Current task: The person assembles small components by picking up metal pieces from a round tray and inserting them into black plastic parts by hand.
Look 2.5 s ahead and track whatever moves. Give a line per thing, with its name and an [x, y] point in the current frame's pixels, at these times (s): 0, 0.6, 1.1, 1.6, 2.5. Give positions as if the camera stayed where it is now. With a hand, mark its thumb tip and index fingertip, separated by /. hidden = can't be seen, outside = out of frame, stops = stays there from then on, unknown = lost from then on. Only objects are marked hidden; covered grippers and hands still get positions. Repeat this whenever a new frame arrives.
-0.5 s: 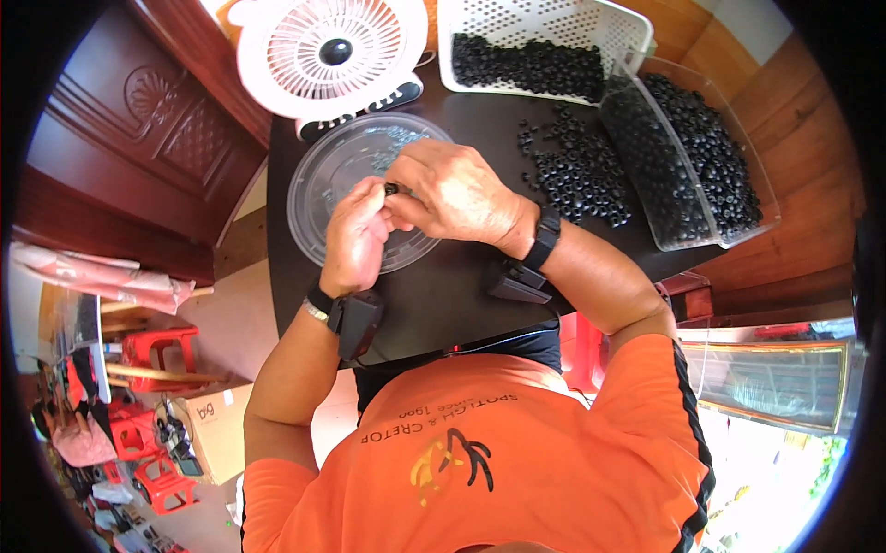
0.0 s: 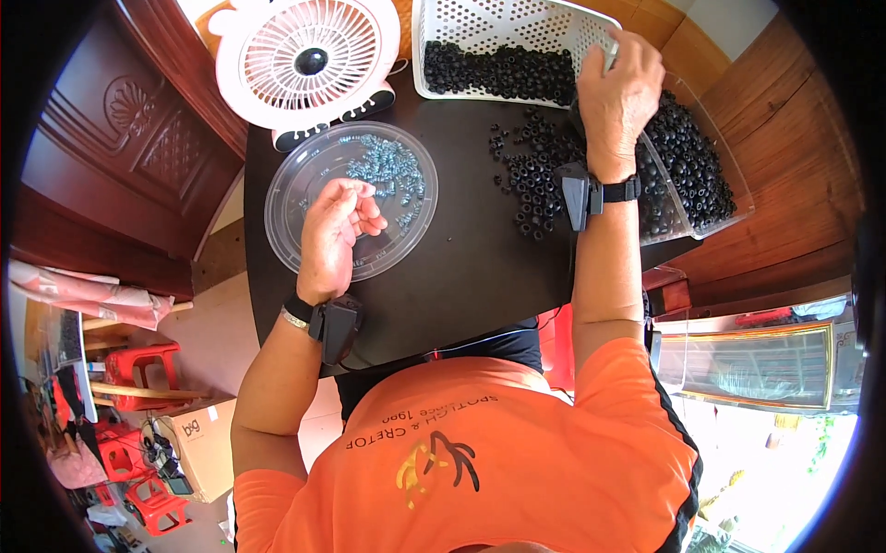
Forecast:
small black plastic part: hidden hidden hidden [477, 121] [371, 191]
right hand: [592, 43]/[603, 31] [542, 119]/[539, 113] [525, 105]/[520, 99] [484, 130]/[482, 116] [380, 205]/[374, 181]

